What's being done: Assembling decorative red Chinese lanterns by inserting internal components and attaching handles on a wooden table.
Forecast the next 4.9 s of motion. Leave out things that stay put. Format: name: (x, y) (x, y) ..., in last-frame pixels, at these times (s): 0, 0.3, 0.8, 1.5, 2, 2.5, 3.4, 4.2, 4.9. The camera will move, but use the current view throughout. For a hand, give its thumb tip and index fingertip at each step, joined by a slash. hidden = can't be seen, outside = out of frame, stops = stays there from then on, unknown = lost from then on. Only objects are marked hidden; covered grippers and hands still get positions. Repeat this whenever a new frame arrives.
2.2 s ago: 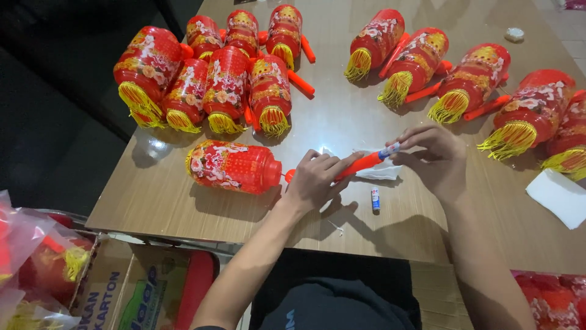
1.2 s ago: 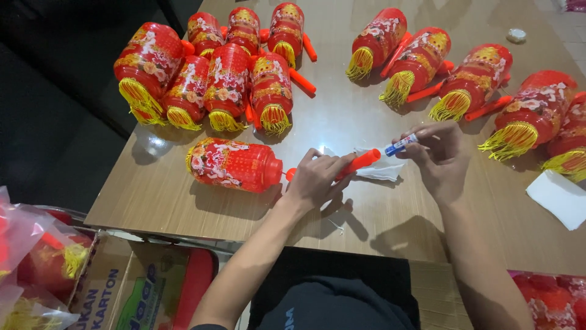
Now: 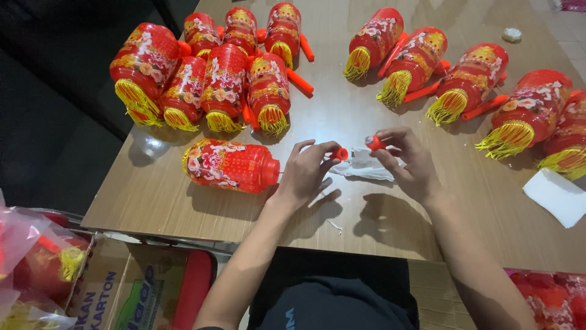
red tube handle: (379, 144) (373, 159) (371, 162) (369, 163) (369, 161) (369, 161) (368, 158) (365, 171) (368, 170)
red wired handle cap: (340, 154) (339, 154) (345, 160) (345, 161) (344, 160) (344, 160) (341, 157) (346, 167) (350, 165)
blue and white battery: (369, 140) (350, 155) hidden hidden hidden hidden hidden hidden hidden
left hand: (339, 160)/(339, 147) (342, 160)/(345, 146) (342, 165)/(345, 152) (342, 169)/(349, 151) (339, 181)/(347, 153) (340, 170)/(350, 149) (341, 163)/(341, 148) (341, 170)/(347, 157) (348, 170)/(352, 154)
right hand: (375, 152)/(379, 137) (362, 162)/(361, 149) (360, 165)/(357, 157) (358, 168)/(363, 155) (364, 169)/(366, 158) (364, 165)/(370, 157) (364, 164)/(364, 148) (363, 165)/(361, 181) (357, 172)/(357, 171)

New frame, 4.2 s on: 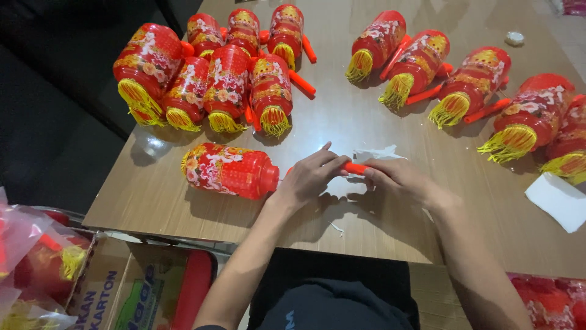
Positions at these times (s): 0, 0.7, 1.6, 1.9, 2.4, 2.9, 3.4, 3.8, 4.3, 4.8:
red lantern with yellow tassel: (230, 171) (230, 171) (235, 162) (256, 157) (316, 143) (319, 152) stops
red tube handle: (366, 171) (370, 170) (373, 161) (374, 151) (404, 127) (394, 127) stops
red wired handle cap: (347, 167) (351, 166) (350, 157) (360, 138) (401, 106) (390, 106) stops
left hand: (342, 170)/(348, 158) (350, 171)/(354, 154) (272, 208)/(273, 134) (267, 190)/(264, 129) (314, 131)/(317, 113) (284, 122)/(326, 122) (286, 120)/(330, 122) (288, 118)/(330, 123) (291, 119)/(331, 123) (292, 121)/(327, 121)
right hand: (364, 165)/(363, 181) (359, 172)/(359, 171) (363, 161)/(365, 166) (371, 151)/(366, 162) (409, 132)/(388, 140) (399, 130)/(381, 137) stops

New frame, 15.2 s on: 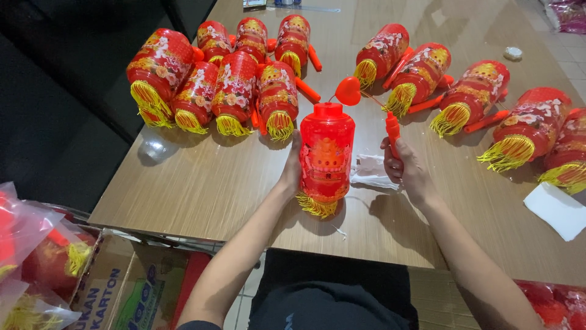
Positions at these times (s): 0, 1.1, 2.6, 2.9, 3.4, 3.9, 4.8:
red lantern with yellow tassel: (326, 157) (326, 157) (311, 147) (279, 161) (261, 158) stops
red tube handle: (393, 138) (393, 138) (394, 155) (402, 159) (380, 179) (374, 179) (369, 175)
red wired handle cap: (390, 118) (390, 119) (373, 141) (374, 153) (356, 178) (350, 176) (346, 174)
left hand: (298, 125)/(333, 129) (298, 125)/(335, 129) (309, 147)/(303, 113) (298, 180)/(292, 139) (358, 189)/(354, 169) (355, 184)/(345, 173) (353, 182)/(342, 171)
right hand: (401, 138)/(382, 148) (400, 139)/(381, 150) (387, 160)/(393, 144) (392, 165)/(390, 148) (372, 183)/(368, 178) (363, 187)/(363, 172) (359, 189)/(364, 165)

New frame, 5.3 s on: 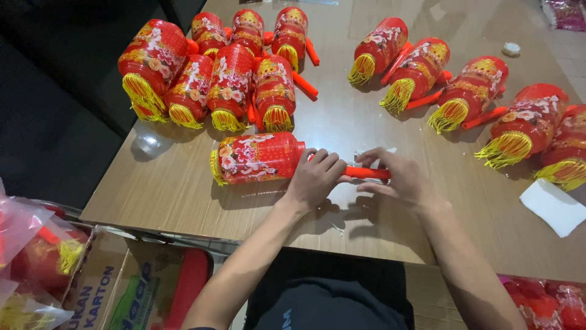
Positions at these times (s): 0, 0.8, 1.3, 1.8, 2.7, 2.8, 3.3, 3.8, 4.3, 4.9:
red tube handle: (368, 173) (362, 171) (367, 171) (364, 171) (347, 163) (344, 162) (330, 154) (338, 156) (340, 155) (344, 160)
red wired handle cap: (346, 171) (345, 168) (346, 168) (343, 169) (343, 183) stops
blue and white battery: hidden hidden hidden hidden hidden hidden hidden (373, 173) (387, 185) (374, 198)
blue and white battery: hidden hidden hidden hidden hidden hidden (371, 166) (364, 200) stops
left hand: (353, 180)/(341, 168) (352, 176)/(339, 165) (352, 176)/(340, 165) (350, 174)/(338, 166) (346, 169)/(342, 153) (340, 165)/(335, 152) (321, 160)/(317, 150) (335, 161)/(328, 150) (337, 163)/(329, 152) (343, 165)/(335, 156)
right hand: (358, 187)/(361, 161) (356, 177)/(355, 164) (359, 178)/(365, 166) (356, 179)/(357, 166) (364, 156)/(355, 157) (364, 154)/(354, 157) (379, 151)/(374, 152) (360, 185)/(362, 174) (378, 203)/(367, 184) (379, 217)/(356, 181)

